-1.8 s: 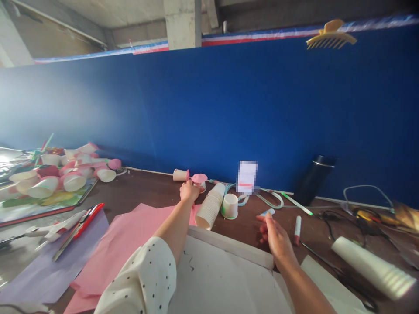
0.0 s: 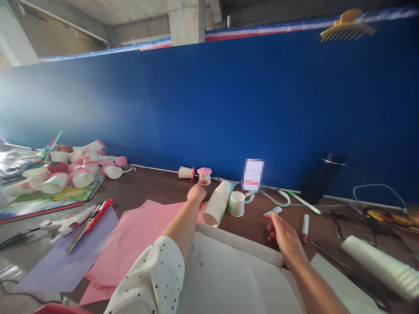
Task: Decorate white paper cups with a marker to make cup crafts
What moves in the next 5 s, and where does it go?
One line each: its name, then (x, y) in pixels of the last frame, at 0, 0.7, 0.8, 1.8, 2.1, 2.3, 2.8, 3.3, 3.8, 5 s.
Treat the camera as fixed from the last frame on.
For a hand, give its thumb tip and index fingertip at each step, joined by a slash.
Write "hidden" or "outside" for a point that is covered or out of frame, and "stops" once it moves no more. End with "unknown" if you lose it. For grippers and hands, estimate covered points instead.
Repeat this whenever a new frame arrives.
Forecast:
long stack of paper cups: (217, 203) (217, 203) (217, 203) (217, 203) (217, 203) (217, 203) (217, 203) (221, 197) (218, 198) (200, 194)
left hand: (205, 193)/(202, 181) (182, 176)/(177, 175) (179, 175)/(175, 174) (182, 175)/(181, 178) (185, 175)/(182, 176) unknown
right hand: (272, 212)/(264, 216) (270, 213)/(263, 215) (270, 213)/(263, 215) (267, 212)/(261, 215) (268, 212)/(262, 215) (267, 212)/(261, 215) (269, 212)/(261, 215) (272, 216)/(262, 217) (263, 218)/(260, 221) (248, 215)/(243, 199)

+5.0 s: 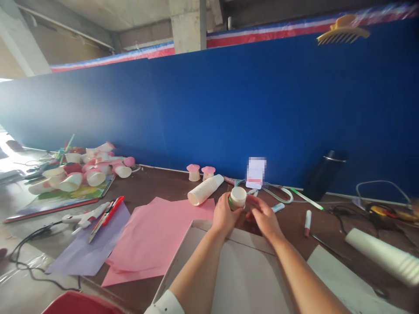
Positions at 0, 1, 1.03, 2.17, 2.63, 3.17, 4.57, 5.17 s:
paper cup with green drawing: (237, 199) (146, 201) stops
short stack of paper cups: (384, 255) (384, 255) (384, 255) (384, 255) (384, 255) (321, 206) (250, 206) (249, 206)
left hand: (240, 209)/(232, 195) (201, 196)/(185, 189) (201, 197)/(185, 189) (234, 212)/(241, 208) (233, 214)/(241, 211) (238, 214)/(246, 208) (257, 220)/(231, 191) (256, 221)/(232, 192)
right hand: (252, 209)/(247, 195) (246, 213)/(239, 208) (246, 213)/(239, 208) (344, 222)/(373, 220) unknown

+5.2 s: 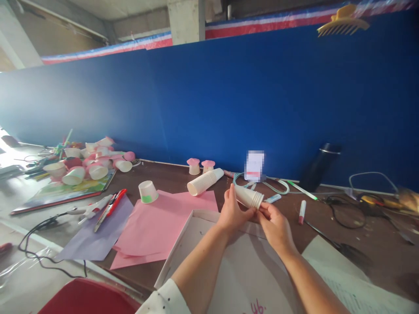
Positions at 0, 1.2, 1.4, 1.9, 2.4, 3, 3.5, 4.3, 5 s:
short stack of paper cups: (247, 197) (218, 181) (200, 179) (184, 189) (185, 189) (179, 186) (177, 187) (173, 188) (182, 186)
plain white paper cup: hidden (255, 198) (254, 198) (254, 199) (253, 200) (251, 202) (249, 203) (247, 204) (245, 206)
left hand: (255, 210)/(232, 184) (223, 187)/(213, 177) (196, 184)/(196, 184) (185, 194)/(180, 190) (186, 195)/(181, 191) (186, 194)/(182, 194) unknown
right hand: (255, 209)/(255, 204) (262, 207)/(262, 201) (262, 208)/(261, 201) (264, 209)/(263, 202) (263, 210)/(262, 203) (262, 211)/(260, 204) (260, 213)/(258, 204) (258, 214)/(254, 207) (256, 214)/(253, 206)

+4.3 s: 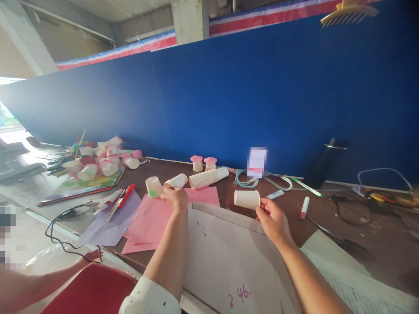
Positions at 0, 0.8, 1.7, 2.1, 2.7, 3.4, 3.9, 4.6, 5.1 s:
short stack of paper cups: (176, 182) (185, 180) (185, 175) stops
plain white paper cup: (247, 199) (246, 200) (243, 202) (243, 205) (243, 205) (240, 223) (277, 197) (276, 195) (281, 185)
pink paper sheet: (157, 215) (157, 215) (157, 215) (157, 215) (164, 213) (161, 189) (208, 185) (218, 194) (215, 202)
white cardboard box lid: (229, 263) (229, 263) (229, 263) (229, 263) (229, 263) (229, 263) (229, 263) (229, 263) (224, 286)
left hand: (175, 187)/(175, 187) (187, 186)/(186, 184) (190, 188)/(187, 182) (205, 198)/(201, 195) (206, 198)/(203, 195) (195, 171)/(196, 171) (237, 175)/(234, 174) (231, 216)/(232, 217) (230, 225)/(232, 211)
right hand: (257, 208)/(255, 201) (256, 208)/(253, 201) (254, 209)/(250, 203) (255, 212)/(250, 203) (255, 211)/(250, 203) (253, 221)/(241, 209) (282, 205)/(284, 197) (281, 205)/(283, 199) (288, 198)/(290, 191)

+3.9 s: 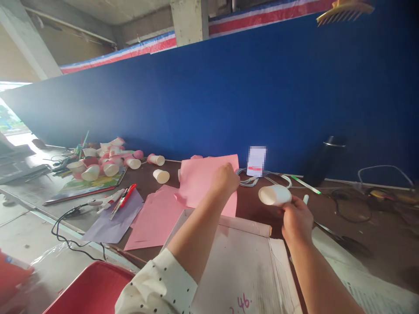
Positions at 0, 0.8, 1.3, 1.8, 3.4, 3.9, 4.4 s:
plain white paper cup: (275, 195) (274, 193) (279, 183) (282, 190) (273, 196) (269, 197) (276, 199)
pink paper sheet: (204, 182) (214, 191) (211, 199) stops
white cardboard box lid: (229, 268) (229, 268) (220, 276) (225, 285) (234, 258) stops
left hand: (235, 173)/(232, 173) (229, 214)/(230, 215) (229, 223)/(231, 209) (228, 231)/(218, 215) unknown
right hand: (280, 202)/(282, 195) (279, 203)/(281, 197) (285, 195)/(287, 188) (289, 204)/(294, 199) (277, 207)/(282, 204) stops

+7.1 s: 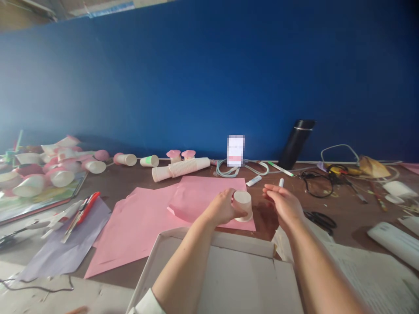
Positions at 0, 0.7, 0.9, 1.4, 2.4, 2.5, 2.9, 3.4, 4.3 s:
white marker with pink cap: (281, 184) (281, 184) (281, 184) (281, 184) hidden hidden hidden (281, 177) (265, 178)
left hand: (246, 215)/(239, 197) (244, 222)/(238, 202) (244, 221)/(238, 201) (244, 219)/(238, 201) (245, 220)/(239, 201) (245, 220)/(239, 201) (243, 218)/(239, 202) (249, 220)/(239, 192) (244, 187)/(245, 183)

